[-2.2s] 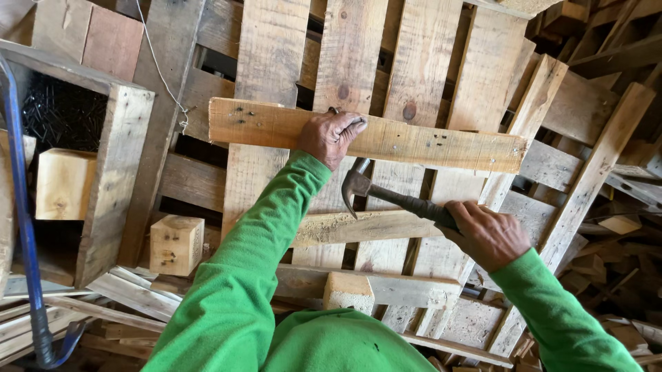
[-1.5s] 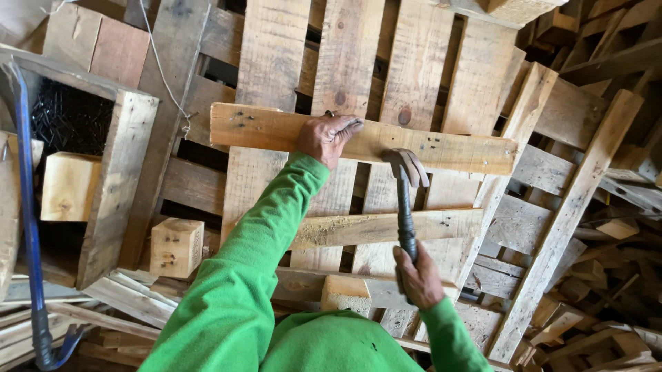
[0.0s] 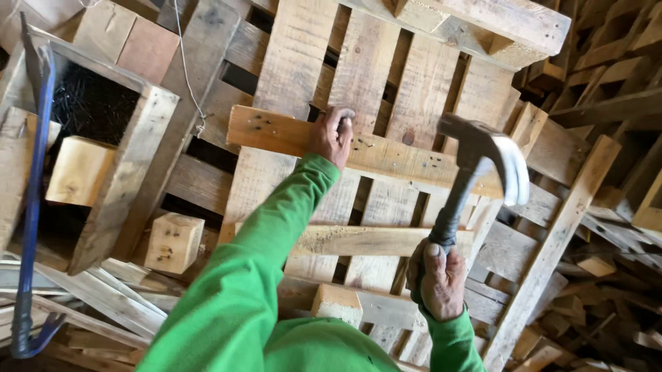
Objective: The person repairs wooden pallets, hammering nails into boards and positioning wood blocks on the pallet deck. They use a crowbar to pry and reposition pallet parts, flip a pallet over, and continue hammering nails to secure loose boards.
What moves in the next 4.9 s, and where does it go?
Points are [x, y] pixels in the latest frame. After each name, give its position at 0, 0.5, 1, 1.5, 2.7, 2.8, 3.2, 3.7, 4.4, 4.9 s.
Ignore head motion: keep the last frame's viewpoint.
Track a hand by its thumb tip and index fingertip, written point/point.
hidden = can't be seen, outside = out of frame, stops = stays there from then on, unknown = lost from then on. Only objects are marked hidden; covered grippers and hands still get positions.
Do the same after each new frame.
claw hammer with black grip: [455, 202] [424, 215] [421, 171] [611, 321] [609, 254] [609, 250] [419, 218] [397, 264] [398, 249] [398, 250]
orange plank with nailed-on blocks: [367, 153] [370, 156] [370, 156] [369, 153] [371, 146] [371, 145] [372, 139] [369, 138] [225, 71] [15, 105]
left hand: [351, 115]/[354, 107] [353, 178]/[358, 129] [356, 177]/[354, 130] [332, 112]/[333, 99] [338, 115]/[335, 106] [337, 113]/[333, 102] [337, 110]/[336, 103] [354, 170]/[361, 114] [194, 183]/[147, 151] [14, 168]/outside
right hand: [435, 246]/[420, 260] [419, 246]/[407, 266] [423, 193]/[415, 219] [574, 296]/[527, 249] outside/[646, 231] [451, 197]/[440, 204] [413, 250]/[409, 265] [377, 306]/[390, 307] [357, 275]/[372, 268] [363, 280]/[383, 270]

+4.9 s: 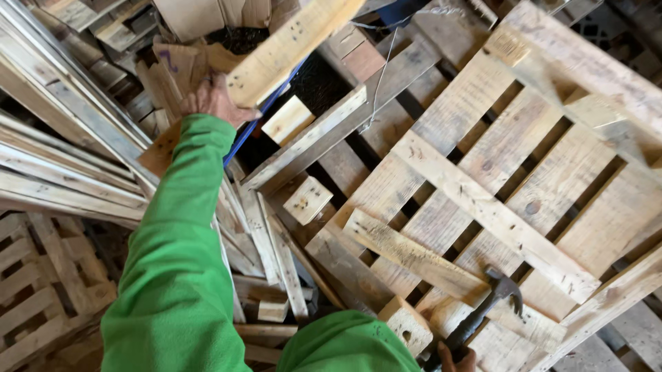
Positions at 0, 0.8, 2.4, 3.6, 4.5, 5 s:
claw hammer with black grip: [476, 315] [473, 318] [516, 318] stops
orange plank with nailed-on blocks: [264, 70] [192, 122] [180, 147] stops
wood block with nail holes: [307, 199] [307, 199] [307, 199] [314, 259] [320, 255] [320, 255]
left hand: [259, 106]/[215, 64] [256, 139]/[233, 122] [380, 308]/[351, 275] [307, 281]/[300, 225] [313, 272]/[308, 241] [313, 272]/[309, 241]
right hand: [436, 322]/[456, 325] [435, 332]/[450, 339] outside [356, 333]/[381, 302] [326, 292]/[346, 255] [325, 289]/[345, 253]

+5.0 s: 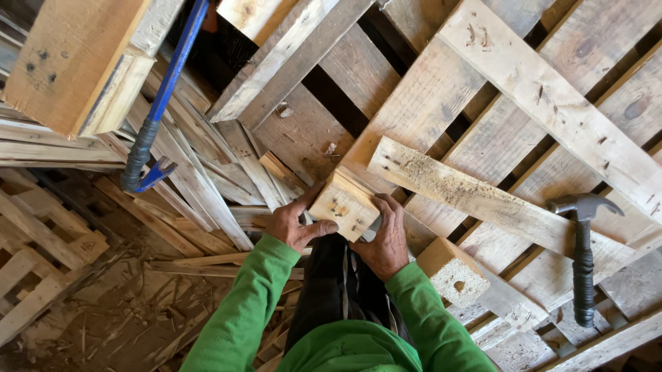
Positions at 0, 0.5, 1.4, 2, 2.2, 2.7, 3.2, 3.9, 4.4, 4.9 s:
smooth yellowish wood block: [253, 17] [253, 17] [253, 17] outside outside [554, 308] outside [523, 337] [514, 338] [521, 336]
left hand: [337, 228]/[323, 184] [338, 228]/[325, 185] [256, 46]/[239, 68] [244, 45]/[233, 73] [248, 50]/[233, 76] [304, 157]/[298, 150] [451, 361]/[453, 340] [490, 338]/[519, 302] [486, 329]/[519, 303] [461, 271]/[460, 260]
right hand: [351, 240]/[375, 197] [347, 234]/[372, 194] [354, 196]/[378, 148] [252, 6]/outside [326, 34]/outside [554, 349]/[593, 284] outside [518, 353]/[531, 341] [515, 355]/[526, 343] [569, 357]/[591, 350]

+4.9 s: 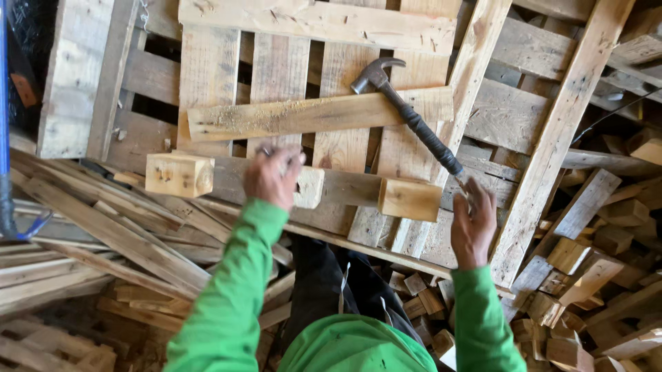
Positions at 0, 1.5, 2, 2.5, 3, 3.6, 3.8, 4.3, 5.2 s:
loose plank with sawdust: [323, 114] [292, 183] [292, 180] [303, 174] [313, 171] [276, 183] [270, 187] [267, 189] [275, 187]
left hand: [306, 164]/[302, 157] [273, 212]/[272, 163] [274, 212]/[274, 161] [277, 180]/[267, 151] [295, 195]/[272, 152] [399, 230]/[407, 181] [399, 228]/[408, 183] [397, 232]/[406, 185] [385, 180]/[397, 179]
right hand: [454, 191]/[467, 174] [429, 194]/[437, 187] [432, 194]/[446, 181] [432, 193]/[445, 192] [426, 184]/[437, 183] [401, 225]/[432, 185] [403, 225]/[429, 179] [411, 231]/[423, 185] [430, 231]/[445, 204]

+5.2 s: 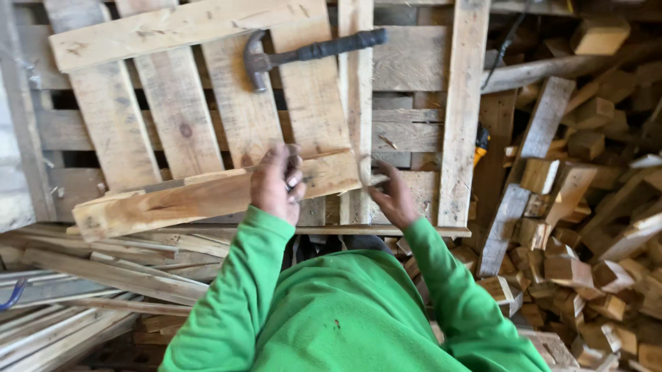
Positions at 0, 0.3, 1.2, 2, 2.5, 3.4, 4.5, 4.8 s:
handful of dark nails: hidden [299, 172] outside outside outside outside hidden hidden
left hand: [283, 153]/[297, 148] [277, 164]/[286, 157] outside/[9, 153] outside outside outside outside outside
right hand: [364, 187]/[373, 156] [329, 201]/[327, 185] outside outside outside outside outside outside

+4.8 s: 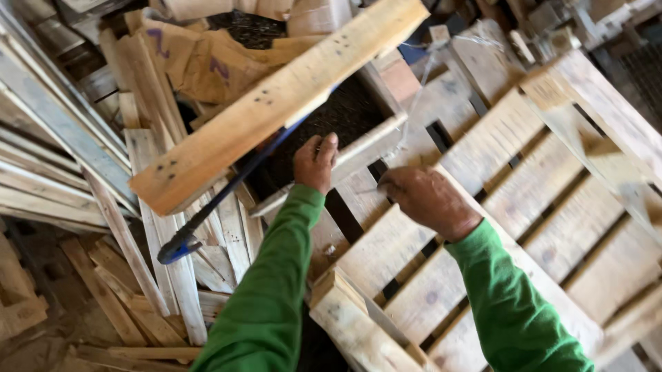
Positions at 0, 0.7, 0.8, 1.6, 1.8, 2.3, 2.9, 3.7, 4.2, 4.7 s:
claw hammer with black grip: [529, 345] [529, 345] [529, 345] [529, 345] [529, 345] outside outside outside outside outside
left hand: [343, 133]/[343, 152] outside outside outside outside outside outside outside outside outside
right hand: [382, 187]/[384, 186] outside outside outside outside outside outside outside outside outside

